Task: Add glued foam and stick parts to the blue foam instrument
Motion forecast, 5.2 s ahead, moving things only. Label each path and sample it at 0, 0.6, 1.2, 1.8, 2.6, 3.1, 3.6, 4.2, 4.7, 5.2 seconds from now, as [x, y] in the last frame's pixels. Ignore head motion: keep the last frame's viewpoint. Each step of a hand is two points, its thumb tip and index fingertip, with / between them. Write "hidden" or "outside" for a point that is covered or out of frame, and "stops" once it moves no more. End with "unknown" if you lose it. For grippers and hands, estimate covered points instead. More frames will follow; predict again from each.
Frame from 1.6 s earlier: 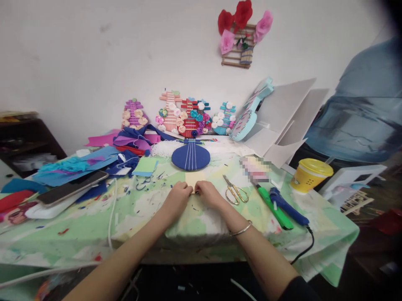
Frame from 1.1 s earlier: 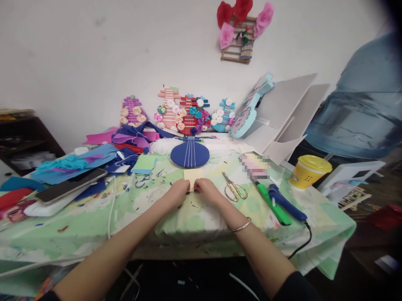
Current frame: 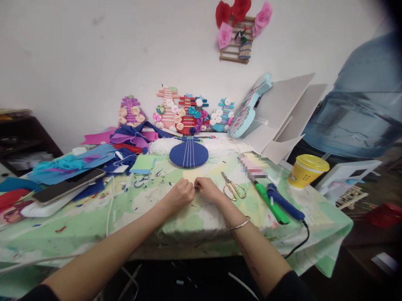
pale yellow paper square: [191, 176] [191, 176] [193, 175] [193, 174] [195, 159] [195, 159] [198, 157] [196, 158] stops
left hand: [189, 190]/[190, 195] [184, 188]/[187, 191] [189, 187]/[188, 190] [192, 180]/[186, 182] [189, 175]/[188, 178] [188, 175]/[188, 177] [187, 176]/[183, 170] [182, 175]/[184, 176] [183, 178]/[183, 177] [181, 175]/[180, 173]
right hand: [200, 188]/[195, 189] [196, 186]/[194, 189] [198, 188]/[196, 190] [202, 180]/[197, 182] [198, 176]/[199, 172] [198, 176]/[195, 177] [199, 174]/[198, 174] stops

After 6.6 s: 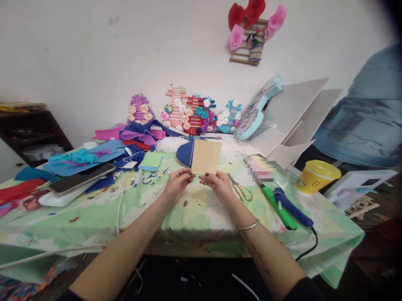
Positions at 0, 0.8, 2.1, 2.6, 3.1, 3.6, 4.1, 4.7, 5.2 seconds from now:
pale yellow paper square: [206, 157] [205, 159] [202, 160] [206, 163] [206, 164] [198, 163] [197, 165] [199, 167] [200, 164]
left hand: [192, 175]/[192, 172] [195, 173]/[192, 172] [196, 177]/[195, 178] [197, 180]/[196, 181] [197, 178]/[195, 177] [190, 176]/[190, 176] [192, 175]/[189, 177] [196, 176]/[192, 177] [198, 176]/[195, 177]
right hand: [206, 174]/[205, 174] [204, 175]/[203, 176] [203, 179]/[201, 178] [204, 183]/[201, 185] [205, 181]/[205, 184] [205, 176]/[208, 171] [205, 176]/[204, 175] [209, 175]/[208, 176] [209, 173]/[212, 174]

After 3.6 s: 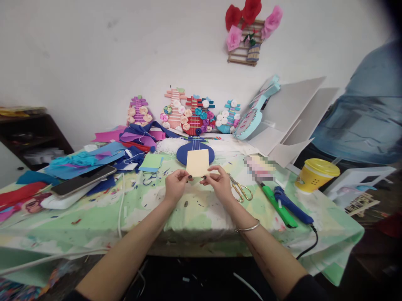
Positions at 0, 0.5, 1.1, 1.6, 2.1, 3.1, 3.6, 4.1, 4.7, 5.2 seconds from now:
pale yellow paper square: [198, 163] [196, 166] [199, 167] [199, 164] [198, 164] [191, 180] stops
left hand: [190, 176]/[190, 176] [192, 176]/[189, 177] [196, 176]/[193, 177] [198, 176]/[195, 177] [198, 179]/[194, 180] [190, 192]/[192, 193] stops
right hand: [205, 176]/[208, 171] [205, 176]/[204, 175] [209, 175]/[208, 176] [209, 173]/[212, 174] [209, 177]/[209, 178] [198, 190]/[197, 193] [201, 190]/[198, 192] [199, 191]/[198, 193] [200, 190]/[198, 192] [203, 190]/[200, 193]

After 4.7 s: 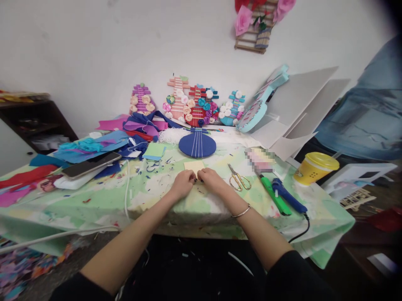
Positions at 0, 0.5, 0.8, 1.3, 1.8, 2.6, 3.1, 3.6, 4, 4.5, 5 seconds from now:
left hand: [192, 179]/[195, 181] [192, 181]/[196, 181] [194, 179]/[194, 181] [192, 180]/[194, 181] [190, 181]/[194, 183] [192, 179]/[190, 175] [192, 178]/[188, 175] [199, 183]/[202, 184] [201, 187]/[204, 179] [197, 180]/[201, 180] [196, 183]/[197, 185]
right hand: [201, 178]/[199, 180] [203, 178]/[201, 181] [206, 178]/[201, 180] [211, 179]/[204, 181] [209, 177]/[205, 180] [209, 180]/[204, 181] [209, 179]/[209, 178] [208, 178]/[208, 181] [216, 175]/[210, 173] [206, 177]/[204, 181] [206, 179]/[204, 180]

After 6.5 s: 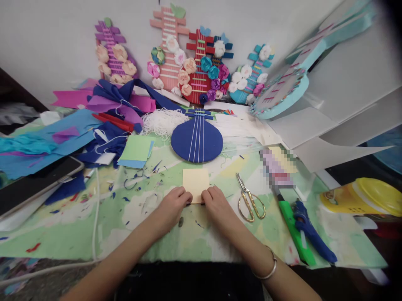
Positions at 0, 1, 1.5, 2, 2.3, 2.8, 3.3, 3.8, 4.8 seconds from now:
left hand: [186, 199]/[190, 205] [185, 197]/[183, 194] [184, 200]/[192, 204] [190, 208]/[192, 212] [189, 207]/[192, 211] [187, 202]/[190, 206] [188, 203]/[188, 208] [182, 201]/[186, 204] [183, 193]/[175, 197]
right hand: [208, 198]/[204, 204] [206, 197]/[210, 194] [203, 202]/[205, 188] [205, 201]/[207, 186] [204, 200]/[209, 191] [208, 201]/[207, 207] [206, 198]/[205, 204] [211, 198]/[204, 203] [209, 197]/[212, 189]

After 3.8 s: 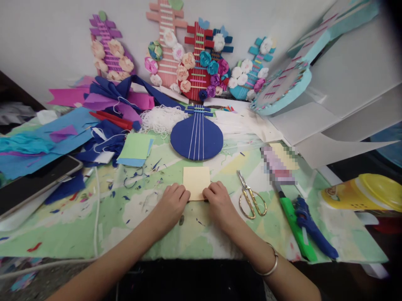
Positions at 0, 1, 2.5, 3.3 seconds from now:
left hand: [183, 199]/[186, 202] [184, 191]/[175, 195] [190, 202]/[192, 206] [188, 198]/[187, 200]
right hand: [212, 196]/[205, 201] [209, 194]/[213, 187] [204, 196]/[202, 201] [207, 194]/[203, 199]

